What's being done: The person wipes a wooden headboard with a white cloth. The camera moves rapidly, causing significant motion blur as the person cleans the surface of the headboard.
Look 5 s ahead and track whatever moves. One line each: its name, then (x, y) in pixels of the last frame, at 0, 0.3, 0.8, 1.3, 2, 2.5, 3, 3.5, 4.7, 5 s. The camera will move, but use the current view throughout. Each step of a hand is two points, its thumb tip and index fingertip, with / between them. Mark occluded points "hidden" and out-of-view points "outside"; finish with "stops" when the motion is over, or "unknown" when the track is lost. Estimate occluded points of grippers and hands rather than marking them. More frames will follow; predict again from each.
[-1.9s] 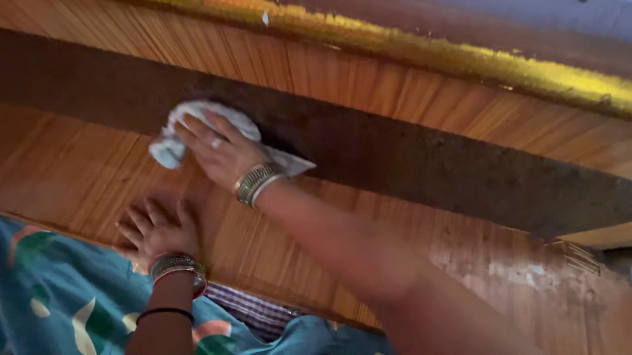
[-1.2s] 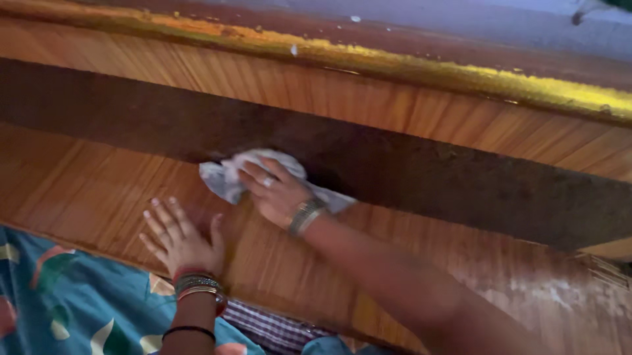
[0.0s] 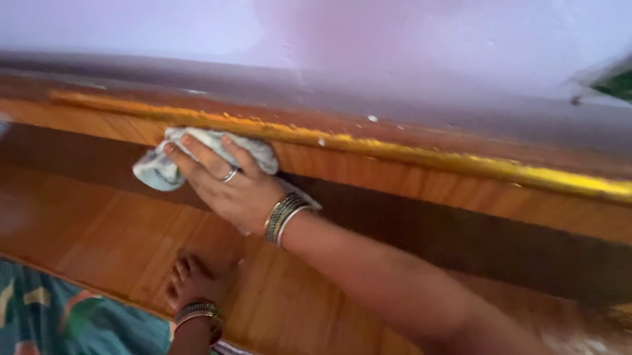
white cloth: (205, 158) (145, 170) (198, 213) (162, 244) (114, 248) (101, 244) (102, 238) (111, 218) (81, 227) (90, 241)
left hand: (237, 262)/(184, 254) (215, 252)/(172, 247) (185, 252)/(149, 241) (169, 253)/(126, 250) (127, 231)/(95, 238) (166, 242)/(121, 220) (142, 240)/(116, 222) (143, 218)/(98, 210) (112, 233)/(84, 230) (123, 253)/(95, 237)
right hand: (206, 187)/(189, 166) (152, 188)/(120, 159) (171, 243)/(165, 235) (176, 248)/(178, 224) (159, 269)/(154, 252) (182, 271)/(164, 259) (175, 270)/(161, 260) (174, 284)/(164, 259) (154, 333)/(139, 311) (157, 282)/(167, 258)

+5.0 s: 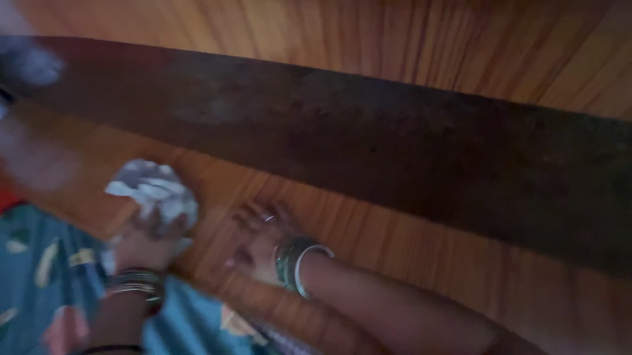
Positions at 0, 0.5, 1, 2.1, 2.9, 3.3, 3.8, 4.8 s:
white cloth: (153, 202) (176, 211) (139, 178) (185, 181) (146, 183) (122, 170) (84, 147) (204, 183)
left hand: (189, 220)/(158, 198) (214, 243)/(188, 212) (165, 199)/(137, 181) (219, 200)/(194, 186) (183, 181)/(152, 175) (142, 173)/(125, 168) (101, 152)/(94, 150) (224, 199)/(201, 194)
right hand: (235, 259)/(243, 231) (234, 258)/(241, 214) (243, 267)/(247, 220) (226, 214)/(225, 201) (192, 205)/(189, 170) (150, 185)/(139, 170) (114, 168)/(106, 153) (238, 208)/(221, 185)

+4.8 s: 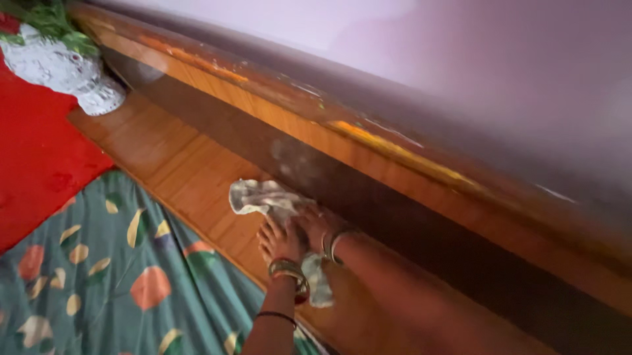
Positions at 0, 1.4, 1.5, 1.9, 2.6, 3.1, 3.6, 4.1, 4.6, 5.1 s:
white cloth: (278, 209) (178, 163) (176, 165) (208, 193) (216, 189) (181, 169) (227, 170) (213, 170) (163, 160) (171, 159)
left hand: (291, 224)/(272, 215) (182, 193)/(161, 206) (178, 194)/(161, 206) (176, 194)/(162, 203) (176, 172)/(146, 193) (161, 176)/(150, 192) (173, 176)/(145, 191) (174, 177)/(152, 175) (169, 177)/(149, 174) (168, 176)/(148, 175)
right hand: (304, 238)/(292, 214) (167, 172)/(173, 164) (166, 174)/(171, 167) (204, 201)/(209, 189) (203, 202)/(198, 190) (168, 183)/(165, 178) (208, 178)/(211, 167) (199, 181)/(201, 167) (157, 167)/(143, 155) (164, 165)/(160, 158)

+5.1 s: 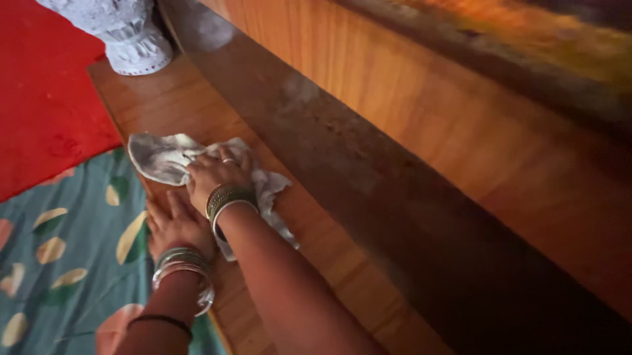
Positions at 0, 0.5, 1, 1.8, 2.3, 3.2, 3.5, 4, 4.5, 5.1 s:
white cloth: (207, 173) (269, 233) (244, 198) (186, 143) (180, 149) (205, 120) (228, 155) (272, 243) (188, 151) (184, 93)
left hand: (196, 200)/(168, 187) (201, 202)/(165, 187) (193, 182)/(165, 165) (180, 176)/(154, 163) (184, 181)/(152, 168) (186, 180)/(153, 170) (181, 179)/(154, 168) (189, 178)/(158, 164) (184, 178)/(157, 161) (190, 177)/(159, 162)
right hand: (195, 181)/(193, 166) (240, 250)/(237, 226) (220, 208)/(216, 192) (161, 154)/(153, 145) (158, 160)/(149, 153) (182, 151)/(195, 112) (211, 164)/(219, 148) (248, 262)/(249, 238) (174, 161)/(164, 148) (170, 128)/(170, 91)

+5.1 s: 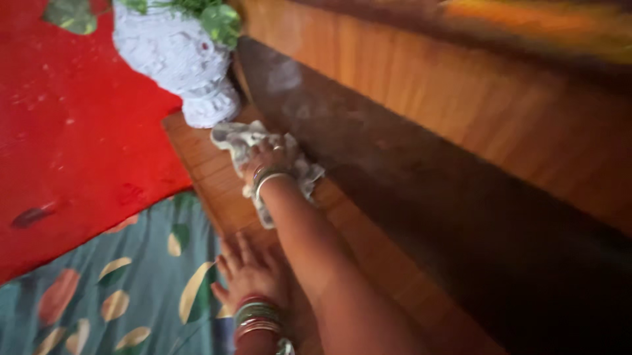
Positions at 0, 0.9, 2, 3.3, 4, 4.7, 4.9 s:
white cloth: (262, 158) outside outside outside outside outside (538, 51)
left hand: (270, 248)/(237, 231) (316, 297)/(297, 259) outside outside outside outside outside
right hand: (248, 195)/(247, 156) outside unknown

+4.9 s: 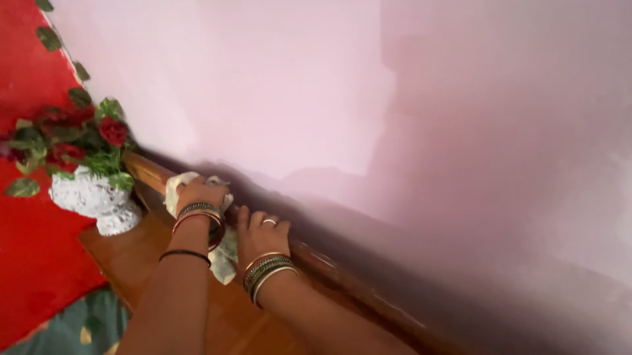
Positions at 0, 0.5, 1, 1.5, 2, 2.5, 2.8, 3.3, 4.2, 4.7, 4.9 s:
white cloth: (200, 199) (182, 191) (212, 201) (190, 196) (154, 172) (179, 206) (223, 256) (179, 215) (210, 227) (233, 267) (260, 299)
left hand: (223, 189)/(206, 181) (205, 182)/(185, 171) (241, 195)/(211, 185) (221, 179)/(196, 174) (173, 156)/(154, 155) (156, 179)/(159, 177) (203, 232)/(208, 246) (181, 204)/(183, 195) (199, 210)/(193, 207) (237, 261)/(216, 260) (258, 282)/(237, 281)
right hand: (245, 253)/(251, 207) (233, 228)/(233, 196) (252, 240)/(251, 197) (216, 217)/(219, 173) (184, 183)/(186, 162) (181, 186)/(190, 179) (181, 183)/(189, 175) (161, 190)/(184, 180) (244, 234)/(213, 204) (250, 240)/(211, 205) (244, 241)/(217, 206)

